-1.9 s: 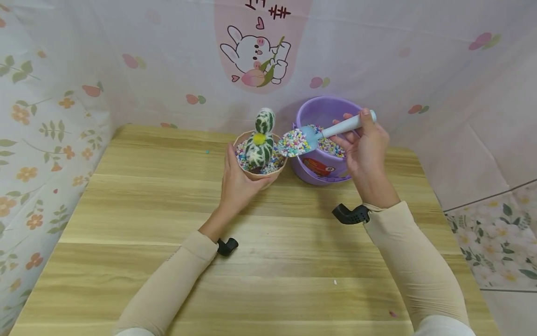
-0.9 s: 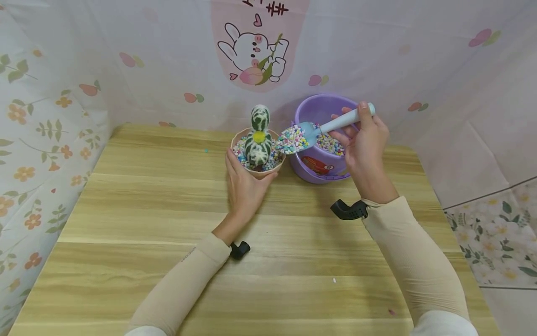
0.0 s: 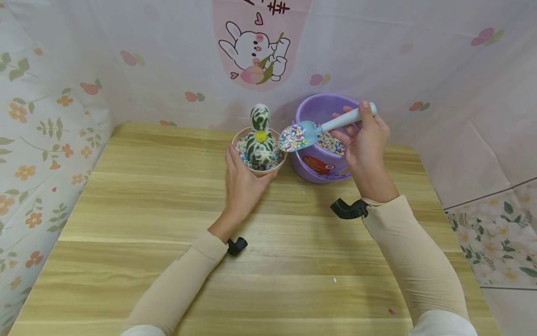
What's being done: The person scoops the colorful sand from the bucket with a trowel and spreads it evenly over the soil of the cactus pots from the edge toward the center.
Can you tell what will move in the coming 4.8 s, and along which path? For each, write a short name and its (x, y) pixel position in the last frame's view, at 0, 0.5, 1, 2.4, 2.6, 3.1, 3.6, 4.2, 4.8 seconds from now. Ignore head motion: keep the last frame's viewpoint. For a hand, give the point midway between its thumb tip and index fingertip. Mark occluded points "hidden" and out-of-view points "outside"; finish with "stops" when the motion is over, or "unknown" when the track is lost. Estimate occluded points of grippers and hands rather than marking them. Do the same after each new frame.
light blue trowel: (320, 130) (320, 129) (320, 129) (317, 129) (317, 129) (314, 128) (313, 129) (309, 130) (308, 129)
right hand: (364, 102) (364, 102) (364, 101) (356, 99) (356, 99) (351, 97) (348, 95) (342, 97) (333, 94)

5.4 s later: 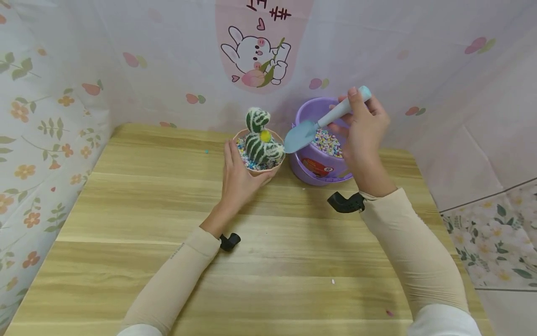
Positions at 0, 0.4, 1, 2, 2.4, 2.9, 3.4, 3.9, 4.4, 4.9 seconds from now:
light blue trowel: (321, 124) (339, 110) (360, 107) (349, 115) (340, 123) (344, 130) (350, 134) (349, 131) (351, 126) (357, 122)
right hand: (354, 88) (384, 73) (404, 76) (364, 92) (346, 105) (358, 110) (370, 108) (378, 103) (391, 101) (401, 102)

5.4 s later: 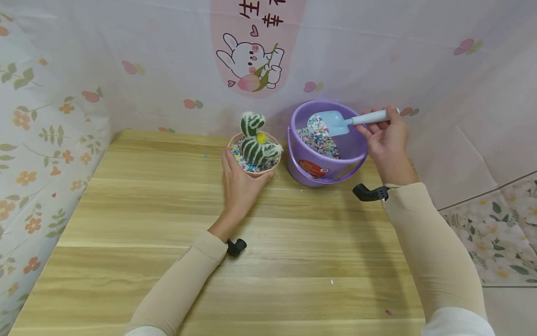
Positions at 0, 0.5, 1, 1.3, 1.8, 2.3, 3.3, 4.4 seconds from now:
light blue trowel: (349, 121) (346, 124) (342, 131) (341, 133) (338, 136) (337, 143) (330, 150) (319, 153)
right hand: (393, 105) (389, 107) (386, 110) (384, 113) (383, 115) (380, 122) (374, 130) (360, 137)

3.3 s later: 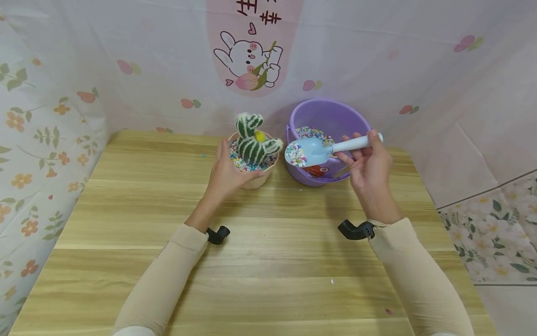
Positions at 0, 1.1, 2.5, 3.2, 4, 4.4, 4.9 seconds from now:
light blue trowel: (330, 149) (318, 153) (297, 147) (305, 139) (351, 120) (356, 128) (348, 134)
potted cactus: (253, 155) (245, 158) stops
left hand: (248, 153) (243, 158) (238, 160) stops
right hand: (374, 129) (360, 136) (327, 122) (337, 109) (395, 94) (394, 102) (381, 108)

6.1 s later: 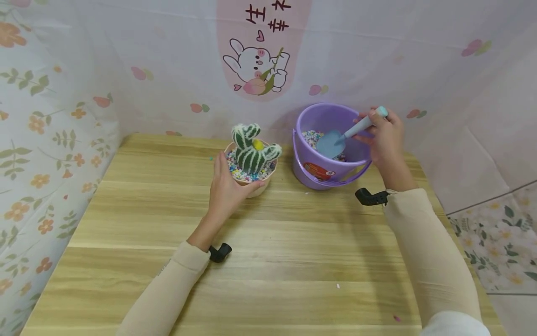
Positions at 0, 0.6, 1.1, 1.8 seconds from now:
right hand: (375, 108) (373, 101) (379, 100) (393, 96)

